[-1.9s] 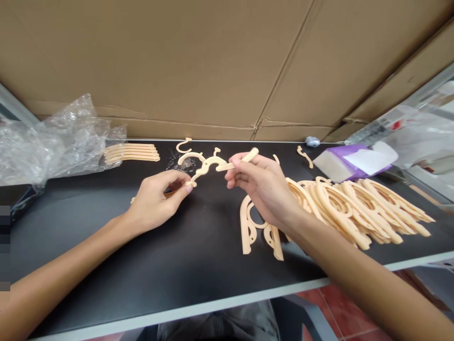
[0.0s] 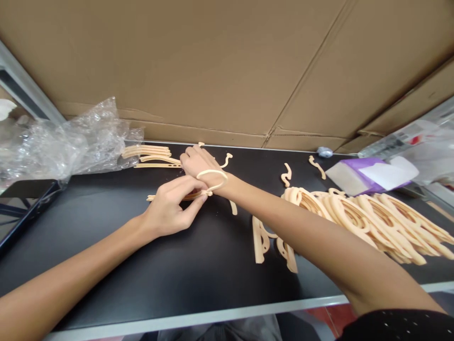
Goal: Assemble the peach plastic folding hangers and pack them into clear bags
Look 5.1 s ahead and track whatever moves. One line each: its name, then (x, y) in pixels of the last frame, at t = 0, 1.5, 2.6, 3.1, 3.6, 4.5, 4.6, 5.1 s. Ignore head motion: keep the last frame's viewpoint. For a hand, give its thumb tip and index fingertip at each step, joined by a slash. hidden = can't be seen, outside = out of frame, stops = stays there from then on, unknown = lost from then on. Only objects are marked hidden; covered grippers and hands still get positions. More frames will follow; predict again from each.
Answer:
peach folding hanger with hook: (209, 189) (214, 195) (218, 211) (220, 210) (208, 176) (175, 156) (177, 159) (184, 174)
peach long hanger arm: (160, 165) (278, 179) (274, 199) (272, 195) (266, 168) (203, 175) (200, 180) (208, 194)
left hand: (206, 195)/(207, 195) (217, 201)/(216, 199) (214, 209)/(220, 210) (213, 208)/(220, 208) (206, 184)/(204, 179) (179, 164)/(173, 156) (180, 167)/(177, 159) (185, 179)/(184, 170)
right hand: (185, 163)/(183, 165) (240, 193)/(235, 196) (237, 199)/(231, 206) (238, 200)/(233, 212) (258, 170)/(256, 163) (236, 164)/(227, 160) (236, 163)/(227, 160) (236, 162)/(228, 156)

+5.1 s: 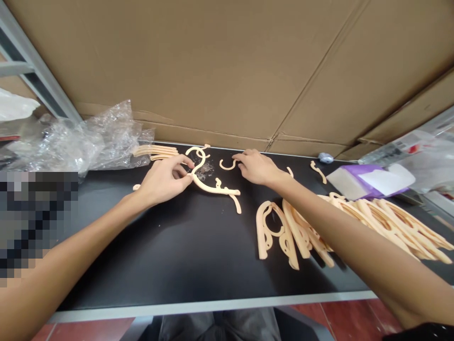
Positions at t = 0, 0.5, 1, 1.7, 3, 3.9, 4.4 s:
peach folding hanger with hook: (193, 172) (191, 161) (201, 171) (201, 190) (167, 196) (176, 195) (177, 193)
peach long hanger arm: (216, 190) (219, 171) (230, 173) (215, 186) (218, 204) (225, 208) (226, 207)
peach notched hanger end piece: (290, 171) (290, 171) (291, 176) (268, 177) (259, 184) (245, 201) (242, 201)
left hand: (193, 177)/(192, 169) (192, 164)/(187, 152) (191, 177)/(206, 173) (202, 188)/(199, 187) (215, 199)/(212, 204) (220, 205)/(220, 212) (220, 206)/(222, 213)
right hand: (241, 163)/(233, 158) (283, 162)/(282, 160) (289, 174)/(290, 175) (260, 178)/(268, 167) (259, 191)/(252, 189) (245, 199)/(248, 213) (240, 200)/(249, 211)

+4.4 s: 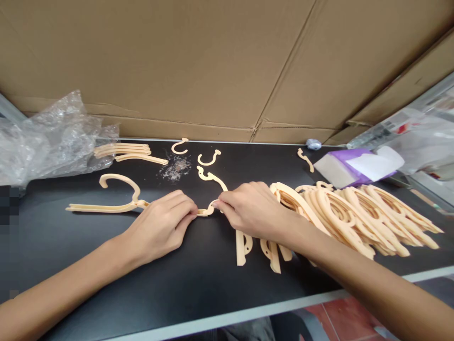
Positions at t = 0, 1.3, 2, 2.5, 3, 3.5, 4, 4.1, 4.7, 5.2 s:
peach notched hanger end piece: (216, 205) (214, 209) (214, 207) (220, 205) (221, 211) stops
right hand: (216, 202)/(228, 212) (214, 207)/(232, 217) (214, 202)/(231, 216) (218, 210)/(221, 212) (223, 208)/(228, 216) (221, 210)/(228, 218) stops

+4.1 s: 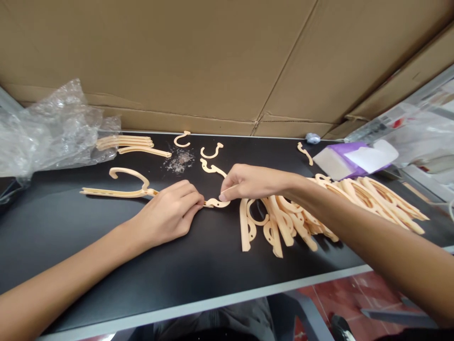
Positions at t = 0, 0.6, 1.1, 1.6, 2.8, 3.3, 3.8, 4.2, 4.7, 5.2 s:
peach folding hanger with hook: (145, 190) (147, 190) (146, 190) (146, 190) (169, 121) (117, 144) (134, 104) (207, 136) (200, 153) (160, 179)
peach long hanger arm: hidden hidden hidden hidden (207, 152) (159, 171) (159, 143) (195, 177) hidden hidden
peach notched hanger end piece: (221, 202) (223, 203) (224, 202) (221, 202) (255, 173) (214, 211) (166, 230) (134, 249) (101, 195) (47, 226)
left hand: (201, 203)/(203, 208) (201, 203)/(201, 209) (201, 202)/(202, 208) (201, 203)/(201, 208) (194, 196)/(203, 181) (200, 195)/(196, 205) (171, 188)/(160, 195) (178, 213)/(162, 213) (188, 198)/(202, 183) (200, 199)/(209, 189)
right hand: (223, 200)/(228, 206) (224, 201)/(233, 206) (225, 200)/(231, 206) (227, 196)/(226, 205) (255, 172)/(254, 186) (217, 229)/(211, 210) (212, 196)/(209, 187) (244, 141)/(234, 136) (232, 173)/(234, 183) (218, 199)/(216, 208)

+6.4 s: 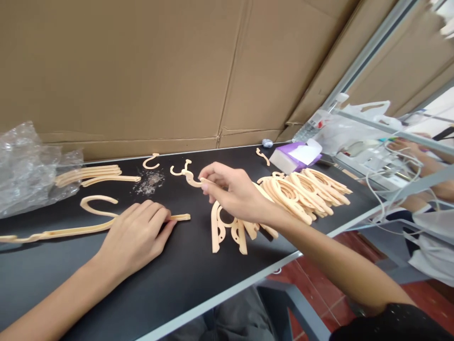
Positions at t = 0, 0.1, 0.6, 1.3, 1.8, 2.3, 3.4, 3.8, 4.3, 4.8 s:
peach folding hanger with hook: (113, 222) (117, 220) (119, 221) (116, 224) (117, 225) (114, 230) (113, 228) (112, 226) (112, 227) (103, 216)
peach notched hanger end piece: (201, 182) (202, 191) (198, 200) (198, 205) (194, 207) (189, 209) (199, 198) (203, 200) (200, 203) (194, 199)
peach notched hanger end piece: (11, 239) (16, 239) outside (1, 246) (27, 251) outside outside outside outside outside
small peach plastic hook: (180, 170) (180, 170) (180, 170) (180, 170) (180, 170) (180, 170) (180, 170) (186, 175) (191, 175) (191, 175)
left hand: (173, 219)/(165, 223) (174, 219)/(168, 222) (173, 220)/(169, 225) (172, 217)/(166, 225) (173, 217)/(166, 224) (172, 216)/(166, 224) (170, 216)/(161, 227) (169, 216)/(162, 225) (168, 217)/(171, 215) (155, 213)/(170, 205)
right hand: (204, 185)/(199, 184) (206, 191)/(200, 191) (187, 201)/(200, 207) (194, 209)/(201, 216) (190, 208)/(198, 214) (192, 205)/(198, 213) (195, 168)/(191, 164) (196, 170)/(187, 169) (251, 162)/(252, 160) (193, 204)/(189, 201)

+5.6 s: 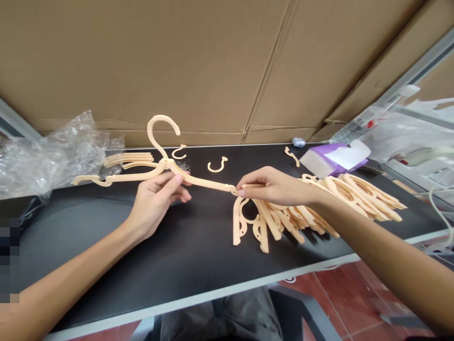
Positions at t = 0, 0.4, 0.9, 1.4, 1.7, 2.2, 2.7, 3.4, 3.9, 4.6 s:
peach folding hanger with hook: (167, 164) (173, 167) (168, 164) (201, 147) (198, 160) (201, 162) (196, 207) (187, 204) (189, 208) (187, 205)
peach notched hanger end piece: (241, 190) (225, 174) hidden hidden hidden hidden hidden hidden hidden hidden
peach notched hanger end piece: (91, 179) (72, 174) (94, 180) (119, 147) (137, 159) (160, 177) (187, 174) hidden hidden hidden
left hand: (186, 176)/(189, 181) (186, 183)/(189, 189) (185, 179)/(188, 181) (157, 157)/(143, 146) (179, 174)/(182, 178) (163, 171)/(162, 167) (184, 181)/(177, 169) (181, 218)/(197, 187) (174, 220)/(209, 204) (170, 192)/(181, 184)
right hand: (237, 194)/(238, 200) (235, 188)/(223, 175) (215, 189)/(197, 183) (238, 176)/(225, 171) (241, 175)/(226, 173) (241, 177)/(227, 178) (222, 200)/(214, 197) (251, 161)/(245, 164) (247, 164)/(240, 168) (183, 229)/(182, 210)

